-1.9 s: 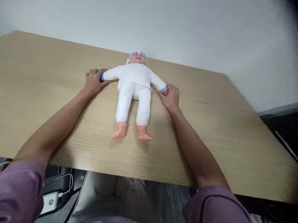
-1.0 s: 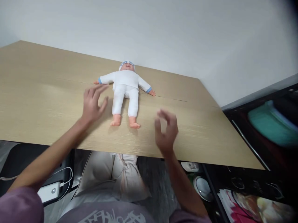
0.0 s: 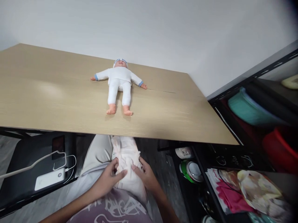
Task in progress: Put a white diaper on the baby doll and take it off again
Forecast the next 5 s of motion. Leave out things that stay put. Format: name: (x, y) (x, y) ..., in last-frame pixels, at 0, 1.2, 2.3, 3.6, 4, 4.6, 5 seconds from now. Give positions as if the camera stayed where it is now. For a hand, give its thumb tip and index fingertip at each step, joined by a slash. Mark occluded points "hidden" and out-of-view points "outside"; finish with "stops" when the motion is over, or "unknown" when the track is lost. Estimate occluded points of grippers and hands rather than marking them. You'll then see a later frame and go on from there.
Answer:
baby doll in white outfit: (120, 80) (120, 80) (121, 79) (122, 74) (118, 77) (118, 80) (118, 80)
white diaper: (128, 166) (118, 150) (117, 134) (120, 102) (117, 99) stops
left hand: (128, 171)/(125, 167) (117, 155)/(111, 147) (125, 106)/(130, 106) (131, 70)/(132, 65) (128, 92)/(130, 83) (100, 104)/(114, 102) (104, 103)/(114, 103)
right hand: (131, 166)/(129, 159) (117, 135)/(117, 125) (111, 129)/(113, 117) (118, 90)/(117, 89) (125, 92)/(129, 79) (135, 105)/(128, 103) (135, 103)/(128, 102)

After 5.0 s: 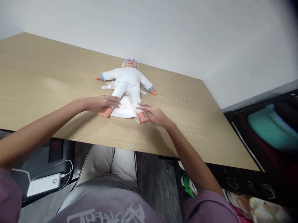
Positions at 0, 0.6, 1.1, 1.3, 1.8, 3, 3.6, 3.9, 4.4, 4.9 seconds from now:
baby doll in white outfit: (128, 83) (129, 91) stops
white diaper: (125, 105) (126, 100) (129, 84) (129, 85) (128, 94) (125, 97) stops
left hand: (109, 108)/(120, 109) (119, 104)/(120, 102) (126, 72)/(123, 73) (125, 73)/(123, 75) (125, 79)/(122, 82) (142, 95)/(141, 89) (140, 100)/(141, 89) (138, 101)/(141, 89) (138, 100)/(141, 85) (136, 88)/(135, 72)
right hand: (145, 111)/(136, 109) (140, 104)/(137, 104) (139, 74)/(138, 81) (138, 76)/(137, 83) (147, 91)/(149, 93) (142, 103)/(146, 104) (142, 104)/(146, 107) (146, 97)/(150, 104) (137, 88)/(138, 92) (138, 99)/(135, 88)

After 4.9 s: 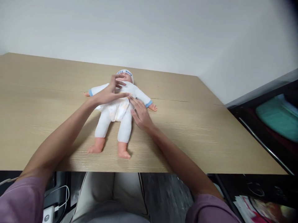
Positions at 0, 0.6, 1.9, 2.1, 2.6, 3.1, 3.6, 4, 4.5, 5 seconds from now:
white diaper: (116, 109) (122, 108) (122, 110) (123, 109) (122, 109) (123, 108) (124, 107) (124, 108) stops
left hand: (127, 98)/(124, 81) (112, 99)/(107, 102) (118, 93)/(114, 100) (114, 93)/(112, 94) (111, 94)/(108, 96) (120, 125)/(116, 130) (121, 120)/(116, 120) (119, 119)/(117, 120) (119, 118)/(111, 111) (119, 116)/(117, 116)
right hand: (131, 109)/(127, 98) (126, 96)/(124, 95) (112, 101)/(112, 92) (115, 97)/(112, 91) (124, 97)/(116, 90) (125, 129)/(125, 130) (124, 121)/(125, 119) (123, 125)/(124, 120) (128, 118)/(133, 116) (125, 117)/(129, 119)

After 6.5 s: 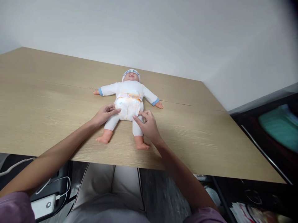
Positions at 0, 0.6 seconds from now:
left hand: (122, 110)/(120, 110) (116, 96)/(112, 86)
right hand: (134, 116)/(135, 116) (147, 101)/(151, 93)

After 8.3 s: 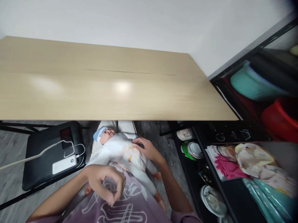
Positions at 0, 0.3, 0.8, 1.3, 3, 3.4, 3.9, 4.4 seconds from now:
baby doll in white outfit: (122, 152) (122, 152) (122, 152) (122, 152) (117, 161) stops
white diaper: (135, 156) (137, 158) (138, 159) (148, 168) (125, 126) (126, 126) stops
left hand: (113, 205)/(112, 195) (131, 159)/(133, 157) (134, 153)/(132, 152) (116, 186)/(115, 179) (138, 171)/(139, 162) (138, 171)/(138, 161) (139, 170)/(139, 160) (140, 171)/(141, 160)
right hand: (134, 145)/(132, 144) (137, 141)/(135, 141) (136, 142)/(132, 138) (142, 157)/(147, 165) (129, 133)/(132, 130) (134, 135)/(134, 135) (134, 125)/(136, 123) (144, 126)/(142, 124)

